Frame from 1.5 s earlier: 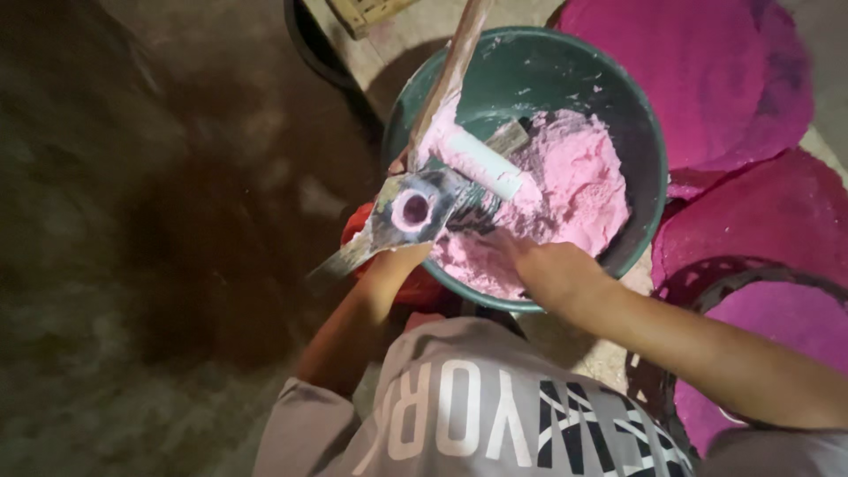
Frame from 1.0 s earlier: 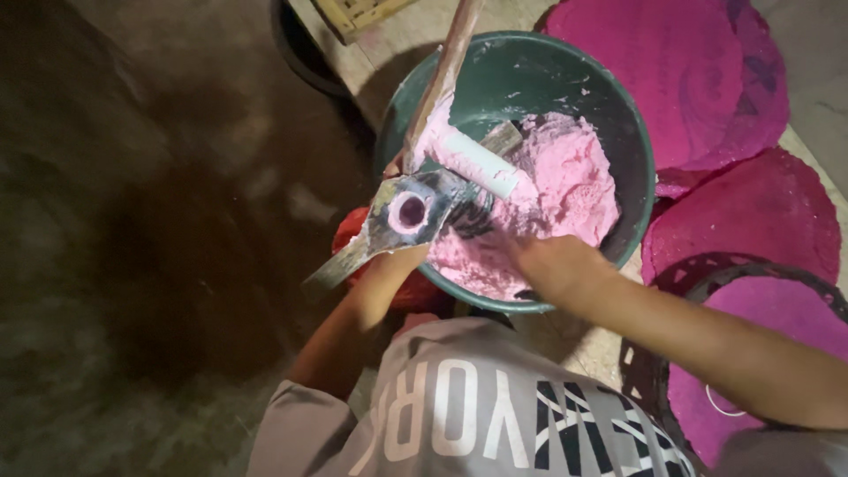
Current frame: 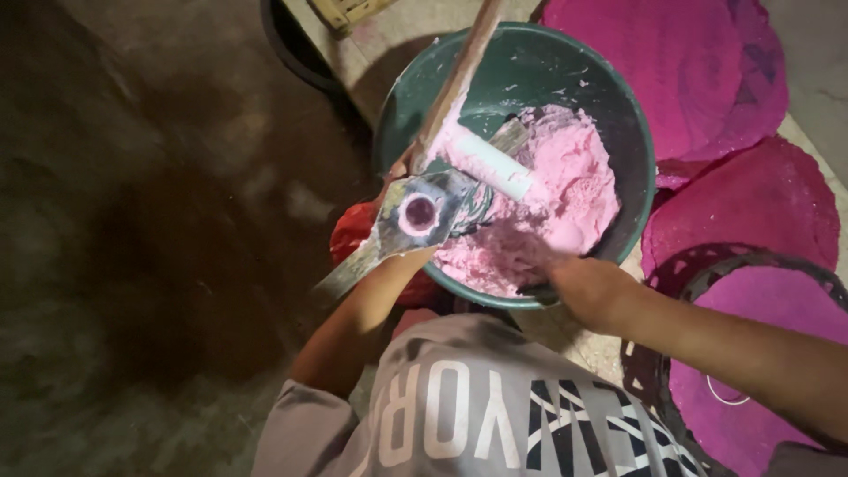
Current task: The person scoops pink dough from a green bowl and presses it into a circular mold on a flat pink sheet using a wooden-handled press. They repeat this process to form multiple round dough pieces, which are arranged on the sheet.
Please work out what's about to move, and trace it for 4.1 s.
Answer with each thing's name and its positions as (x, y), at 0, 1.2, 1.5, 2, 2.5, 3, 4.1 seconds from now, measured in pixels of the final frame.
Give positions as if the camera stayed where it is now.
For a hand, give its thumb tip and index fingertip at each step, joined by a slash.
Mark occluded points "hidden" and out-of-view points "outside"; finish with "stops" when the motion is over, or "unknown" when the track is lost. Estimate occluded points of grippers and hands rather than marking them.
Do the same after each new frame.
wooden-handled dough press: (424, 195) (473, 209) (490, 219) (466, 159) (471, 151) (484, 194) (480, 188)
wooden dough spatula: (541, 262) (628, 256) (638, 284) (558, 269) (566, 265) (621, 236) (636, 267)
left hand: (462, 207)/(453, 159) (482, 232)/(503, 163) (507, 254)/(513, 206) (493, 158)/(464, 107) (500, 146)/(458, 93) (512, 200)/(512, 168) (494, 194)/(508, 142)
right hand: (554, 278)/(538, 267) (658, 268)/(635, 245) (586, 297)/(565, 256) (562, 270)/(555, 219) (566, 256)/(566, 213) (571, 249)/(563, 214) (569, 246)/(565, 222)

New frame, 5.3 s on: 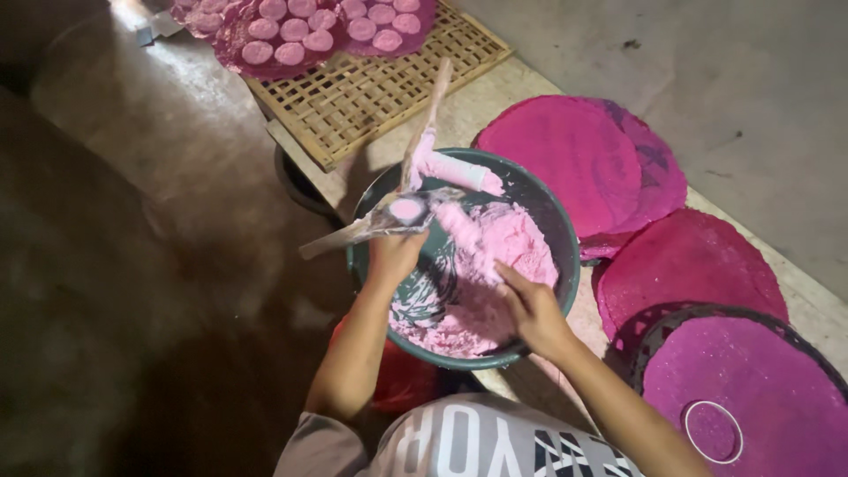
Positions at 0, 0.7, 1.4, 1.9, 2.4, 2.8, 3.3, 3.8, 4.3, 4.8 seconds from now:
wooden-handled dough press: (408, 201) (413, 212) (566, 323) outside outside outside outside (810, 448) (779, 443) (782, 422)
wooden dough spatula: (501, 285) (516, 231) (520, 280) (523, 310) stops
white ring mold: (713, 432) (713, 432) (713, 432) (713, 432) (725, 439) (734, 444) (749, 426) stops
left hand: (424, 227)/(415, 203) (410, 262)/(420, 228) (513, 369)/(544, 364) outside/(709, 463) outside/(808, 465) (709, 417)/(701, 407) (764, 367)/(820, 364) (727, 332)/(748, 330) (693, 327)/(711, 332) (712, 306)/(731, 318)
right hand: (498, 298)/(489, 271) (519, 240)/(511, 210) (672, 300)/(672, 225) outside outside outside outside outside outside (840, 465)/(792, 471)

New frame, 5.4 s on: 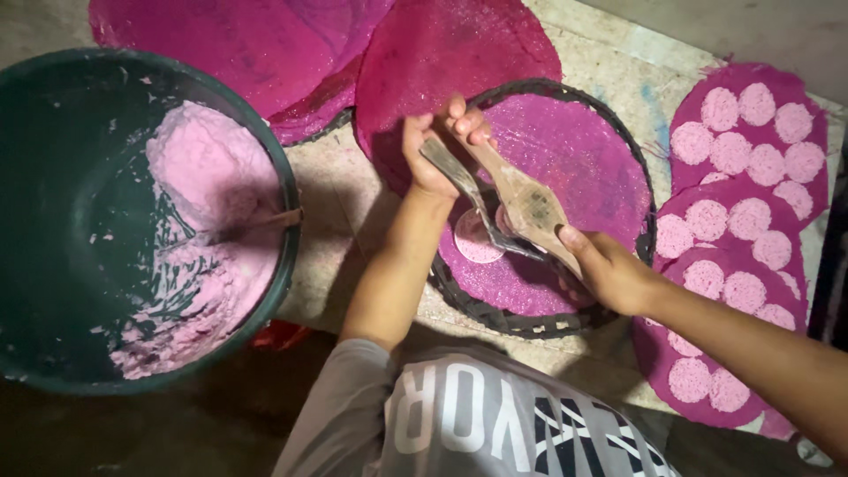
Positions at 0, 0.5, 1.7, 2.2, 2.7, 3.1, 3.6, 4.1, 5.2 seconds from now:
wooden-handled dough press: (517, 215) (562, 232) (687, 274) (562, 245) (510, 213) (523, 214) (506, 219) (522, 205) (717, 268)
white ring mold: (480, 236) (480, 236) (480, 236) (480, 236) (480, 236) (480, 236) (480, 236) (480, 236) (494, 164)
left hand: (426, 115)/(452, 116) (472, 196)/(475, 158) (472, 248)/(481, 214) (478, 190)/(504, 162) (391, 127)/(421, 148) (423, 142)/(440, 157) (410, 136)/(427, 157) (423, 124)/(441, 146) (517, 217)/(525, 122)
right hand: (569, 226)/(565, 276) (624, 284)/(572, 276) (720, 347)/(639, 290) (627, 283)/(567, 299) (556, 225)/(566, 269) (566, 226)/(585, 259) (549, 228)/(561, 269) (563, 216)/(575, 244) (735, 338)/(658, 305)

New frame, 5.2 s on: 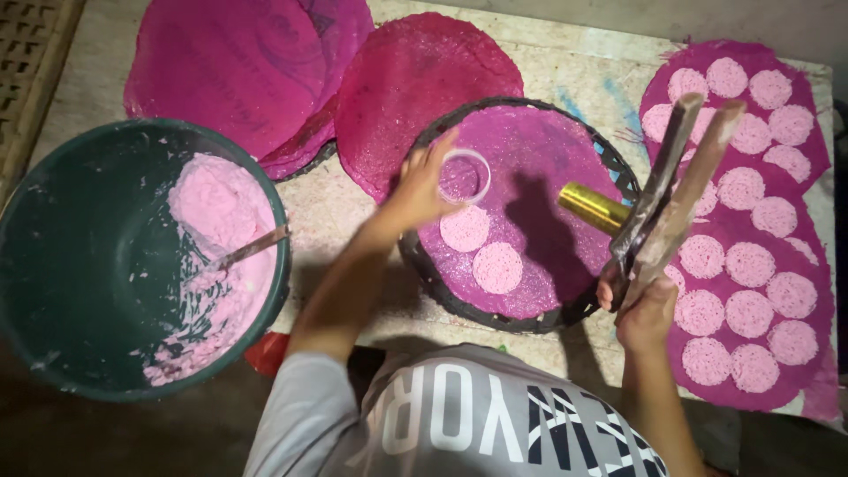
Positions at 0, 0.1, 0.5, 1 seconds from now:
wooden-handled dough press: (649, 225) (632, 217) (469, 377) (257, 476)
left hand: (470, 209)/(459, 127) (491, 215)/(493, 119) (466, 392)/(501, 346) (227, 467)/(255, 438)
right hand: (672, 285)/(611, 273) (641, 281)/(604, 278) (529, 409)/(552, 327) outside/(369, 455)

